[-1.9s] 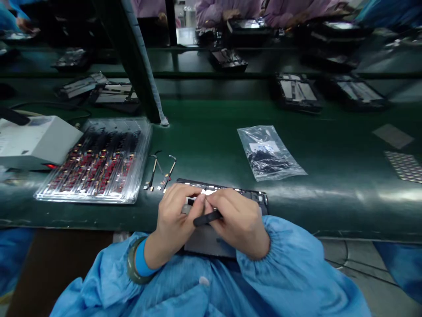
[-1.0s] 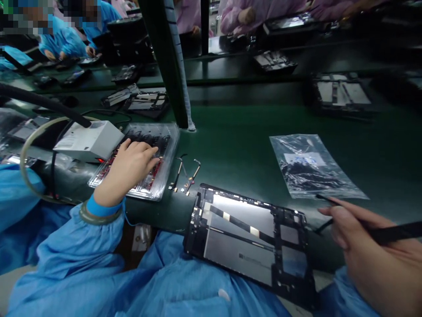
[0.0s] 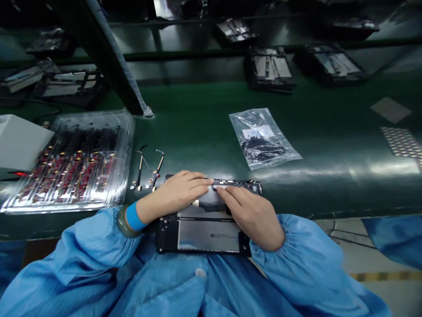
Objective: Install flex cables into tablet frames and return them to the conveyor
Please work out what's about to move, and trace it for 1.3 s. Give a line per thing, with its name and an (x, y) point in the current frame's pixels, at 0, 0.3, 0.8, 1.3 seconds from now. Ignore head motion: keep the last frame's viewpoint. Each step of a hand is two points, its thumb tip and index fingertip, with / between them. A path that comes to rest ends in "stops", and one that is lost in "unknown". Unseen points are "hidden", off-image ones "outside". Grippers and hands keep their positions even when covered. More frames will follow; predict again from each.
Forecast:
right hand: (228, 198)/(219, 188) (238, 202)/(227, 193) (236, 198)/(227, 191) (235, 198)/(226, 191)

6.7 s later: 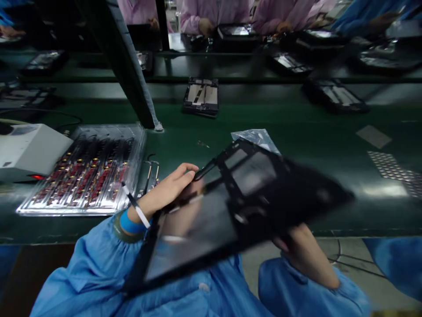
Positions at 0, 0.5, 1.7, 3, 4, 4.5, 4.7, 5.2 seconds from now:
black tablet frame with silver plate: (214, 207) (265, 135) (193, 104) stops
black tweezers: hidden hidden (207, 178) (184, 204) (180, 207) (79, 277) outside (308, 210)
thin black flex cable: (157, 173) hidden (181, 173) (181, 173) (181, 174) (161, 165) (160, 176) (148, 178)
left hand: (197, 170)/(199, 168) (168, 174)/(160, 164) (179, 180)/(181, 180) (182, 186)/(188, 187) (181, 188)/(187, 188) (162, 174)/(165, 173) (163, 174)/(163, 174) (164, 180)/(165, 176)
right hand: (282, 212)/(266, 216) (308, 142)/(316, 159) (190, 171)/(182, 175) (188, 187)/(181, 184) (187, 189)/(177, 182) unknown

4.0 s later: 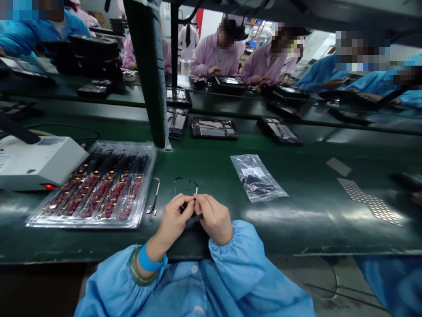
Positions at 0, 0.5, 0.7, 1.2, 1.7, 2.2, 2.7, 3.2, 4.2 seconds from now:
black tweezers: (194, 219) (98, 288) outside (303, 224) (307, 216) (288, 201) (301, 207) (302, 212) (303, 212)
thin black flex cable: (195, 188) (174, 179) (172, 190) (164, 191) (172, 184) (178, 187) (177, 184) (178, 186) (181, 187)
left hand: (193, 201)/(197, 202) (174, 188)/(176, 188) (175, 189)/(175, 188) (178, 193)/(179, 190) (185, 197)/(185, 192) (189, 199)/(189, 193) (189, 199)/(189, 193) (190, 199)/(190, 193) (193, 201)/(193, 196)

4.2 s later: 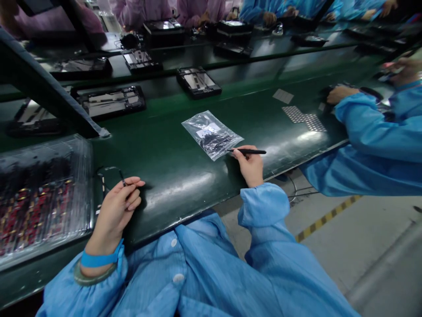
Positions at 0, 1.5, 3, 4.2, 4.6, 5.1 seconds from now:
black tablet frame with silver plate: (198, 83) (198, 83) (198, 83) (150, 59) (180, 210) (166, 214)
black tweezers: (249, 151) (178, 182) (179, 181) (234, 159) (254, 147) (189, 162)
thin black flex cable: (122, 177) (157, 182) (147, 179) hidden (113, 192) (110, 187)
left hand: (140, 186)/(140, 180) (171, 189)/(173, 184) (170, 184)/(170, 180) (121, 69)/(116, 82) (134, 189)/(134, 199) (115, 194)/(134, 190)
right hand: (234, 151)/(237, 150) (177, 179)/(180, 180) (187, 174)/(188, 174) (235, 155)/(233, 158) (253, 144)/(254, 149) (173, 168)/(181, 168)

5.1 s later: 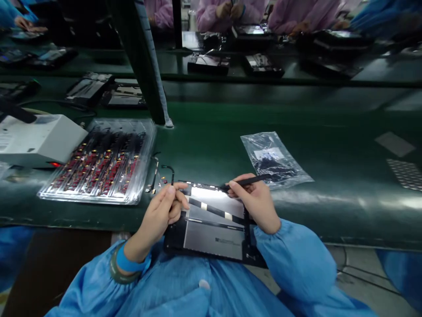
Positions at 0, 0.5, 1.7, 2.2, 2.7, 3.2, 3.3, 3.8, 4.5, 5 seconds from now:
black tweezers: (247, 181) (272, 178) (260, 196) (292, 210) (223, 205) (220, 208) (221, 210) (226, 214) (218, 211) (218, 212)
thin black flex cable: (172, 176) (178, 182) (236, 186) (271, 218) (219, 190) (222, 192) (223, 193) (224, 195) (227, 193) (227, 194)
left hand: (176, 186)/(188, 186) (181, 193)/(195, 199) (156, 186)/(156, 190) (121, 177)/(124, 168) (210, 201)/(210, 197) (211, 202)/(213, 200) (210, 202)/(213, 201) (211, 199)/(222, 194) stops
right hand: (229, 180)/(234, 182) (248, 177)/(246, 180) (236, 194)/(232, 200) (266, 200)/(267, 193) (236, 199)/(225, 190) (233, 202)/(226, 194) (236, 203)/(227, 196) (241, 205)/(229, 199) (241, 207)/(233, 199) (241, 206)/(234, 198)

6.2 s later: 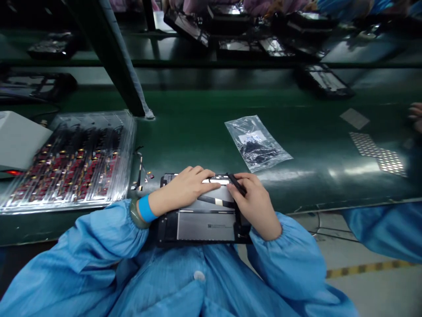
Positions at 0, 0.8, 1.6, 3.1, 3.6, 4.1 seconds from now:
black tweezers: (236, 184) (235, 181) (241, 189) (258, 212) (259, 214) (274, 202)
right hand: (231, 184)/(234, 190) (234, 185)/(236, 186) (235, 187)/(236, 193) (242, 210)/(236, 199) (241, 211)/(236, 199) (263, 199)/(246, 196)

